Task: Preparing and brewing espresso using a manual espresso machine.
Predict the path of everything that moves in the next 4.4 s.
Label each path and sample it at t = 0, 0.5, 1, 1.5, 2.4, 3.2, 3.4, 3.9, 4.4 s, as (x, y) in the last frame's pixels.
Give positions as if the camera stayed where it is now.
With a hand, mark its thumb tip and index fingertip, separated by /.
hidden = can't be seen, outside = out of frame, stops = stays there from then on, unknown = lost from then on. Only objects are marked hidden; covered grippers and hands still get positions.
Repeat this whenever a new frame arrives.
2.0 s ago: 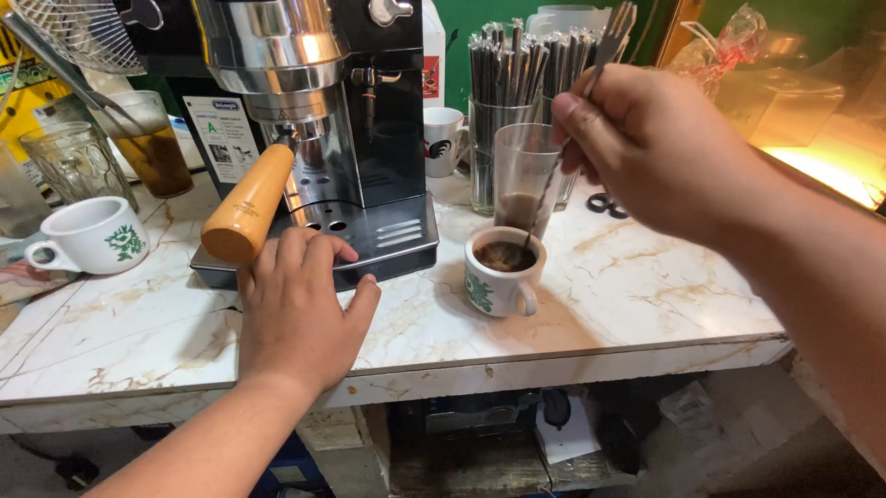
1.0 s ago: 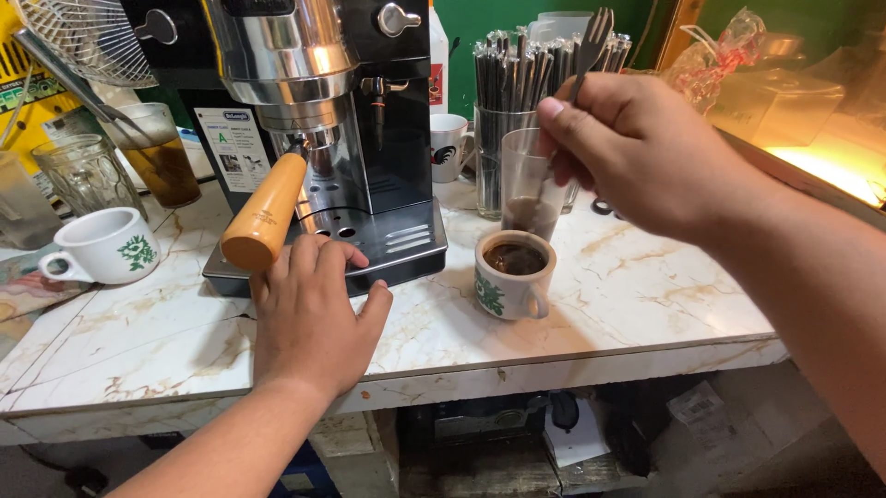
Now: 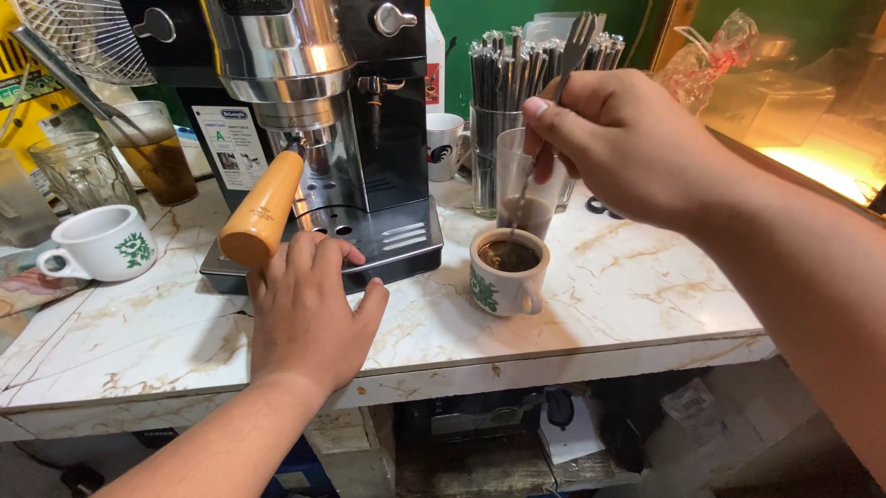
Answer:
right hand: (534, 107)/(532, 151) (534, 114)/(542, 152) (543, 112)/(545, 161) (533, 103)/(536, 137) (534, 109)/(544, 144) (508, 118)/(520, 160) (527, 112)/(536, 147) (531, 119)/(542, 166) (518, 126)/(524, 163)

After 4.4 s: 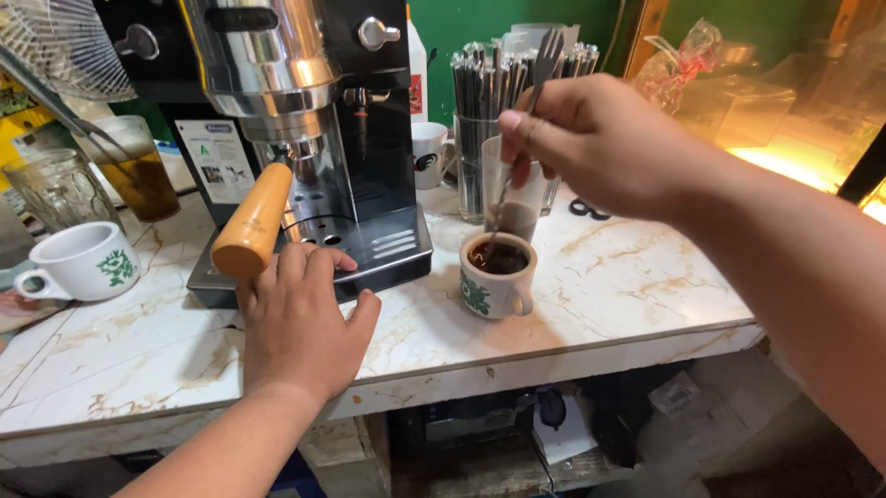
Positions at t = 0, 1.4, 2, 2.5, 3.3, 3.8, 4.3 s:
long twisted metal bar spoon with fork end: (515, 158) (531, 141) (510, 153) (485, 161) (501, 163) (488, 166) (491, 161)
left hand: (367, 296)/(343, 265) (367, 296)/(342, 259) (360, 301)/(337, 258) (346, 305)/(324, 254) (350, 313)/(324, 267) stops
right hand: (500, 127)/(507, 162) (509, 105)/(524, 147) (490, 114)/(510, 159) (483, 122)/(503, 151) (490, 123)/(510, 153) (470, 127)/(487, 164) (482, 130)/(502, 148)

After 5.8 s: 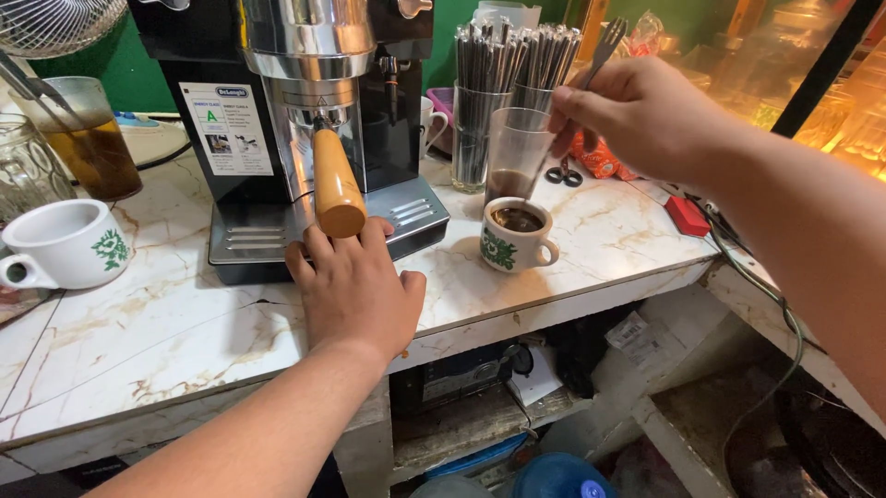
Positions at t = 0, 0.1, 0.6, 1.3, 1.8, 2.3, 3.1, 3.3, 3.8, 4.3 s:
long twisted metal bar spoon with fork end: (561, 130) (572, 130) (559, 128) (558, 139) (592, 132) (575, 119) (594, 125) (584, 121) (578, 120) (590, 112)
left hand: (410, 274)/(373, 230) (410, 274)/(373, 229) (410, 273)/(375, 228) (412, 277)/(379, 226) (418, 274)/(391, 224) (419, 267)/(392, 222) (415, 270)/(390, 229) (421, 268)/(397, 227) (425, 266)/(403, 225) (425, 263)/(404, 223)
right hand: (552, 95)/(547, 129) (567, 100)/(574, 133) (563, 98)/(563, 122) (565, 104)/(559, 125) (592, 97)/(584, 134) (579, 88)/(569, 112) (592, 94)/(582, 137) (592, 103)/(584, 138) (584, 85)/(568, 119) (587, 81)/(580, 120)

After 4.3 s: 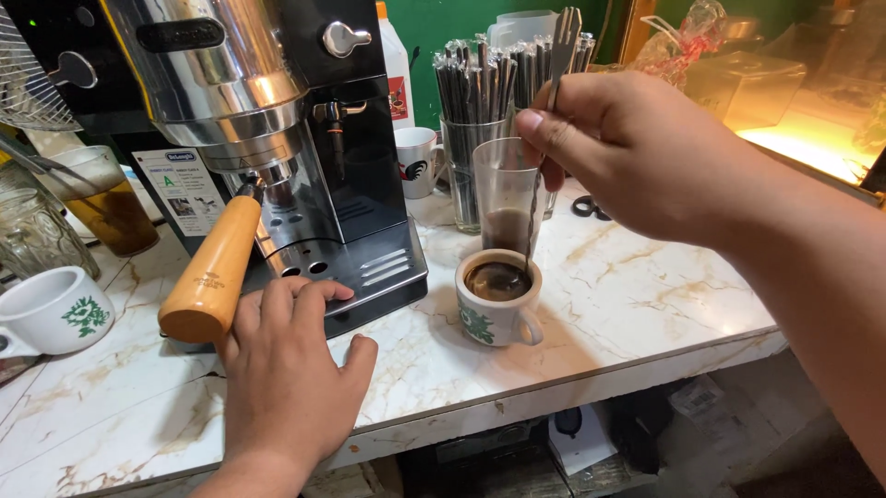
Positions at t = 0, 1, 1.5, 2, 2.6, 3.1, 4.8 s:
long twisted metal bar spoon with fork end: (540, 160) (539, 166) (528, 182) (535, 167) (510, 154) (519, 34) hidden
left hand: (363, 342)/(342, 294) (361, 343)/(339, 296) (366, 344)/(340, 292) (359, 347)/(335, 298) (352, 349)/(328, 291) (351, 366)/(316, 307) unknown
right hand: (526, 124)/(534, 169) (519, 131)/(523, 171) (520, 134)/(520, 183) (532, 140)/(535, 176) (495, 124)/(502, 165) outside/(620, 4) unknown

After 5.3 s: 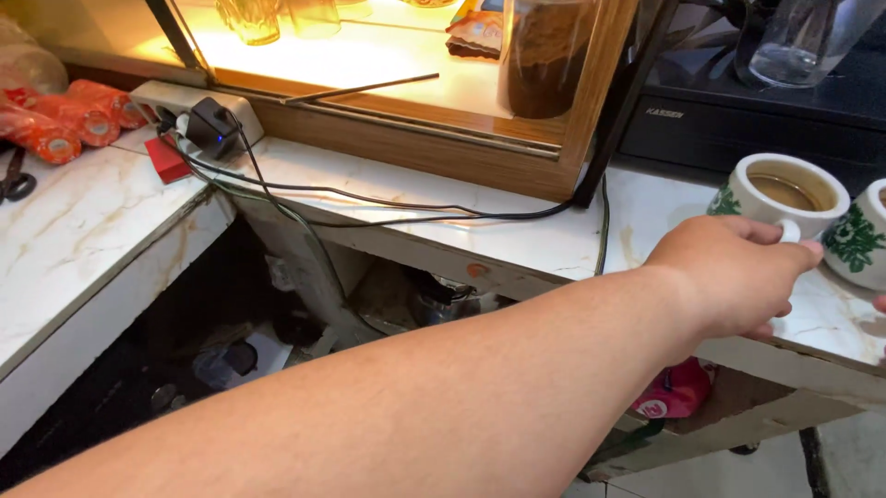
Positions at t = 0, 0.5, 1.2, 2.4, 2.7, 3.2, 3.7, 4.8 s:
left hand: (820, 248)/(779, 248) (851, 255)/(823, 283) outside/(878, 277) outside outside outside outside outside

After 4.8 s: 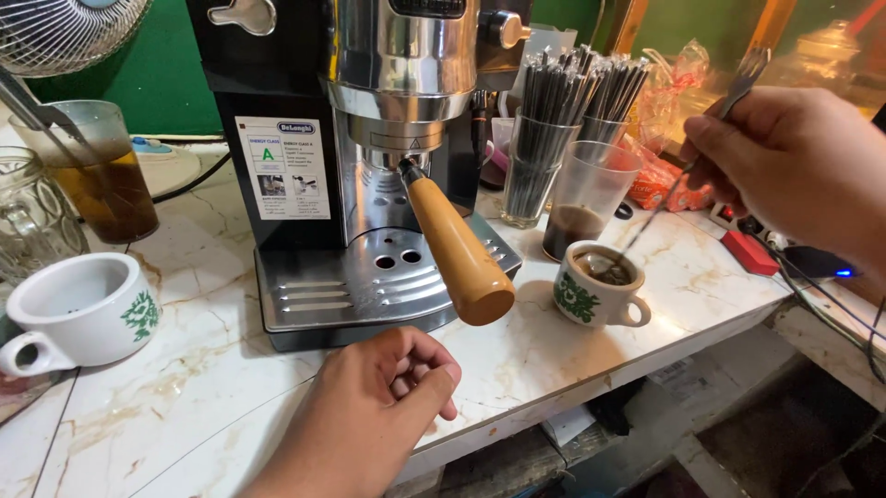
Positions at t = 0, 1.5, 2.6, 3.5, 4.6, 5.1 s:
long twisted metal bar spoon with fork end: (685, 170) (670, 170) (730, 165) (799, 164) (826, 174) outside
left hand: (458, 364)/(450, 376) (459, 363)/(451, 375) (589, 364)/(563, 341) (610, 358)/(589, 346) (604, 353)/(584, 344) (601, 357)/(583, 343)
right hand: (694, 125)/(698, 169) (676, 117)/(673, 165) (659, 181)/(660, 204) (676, 179)/(660, 205) (710, 168)/(687, 187) (825, 136)/(785, 155)

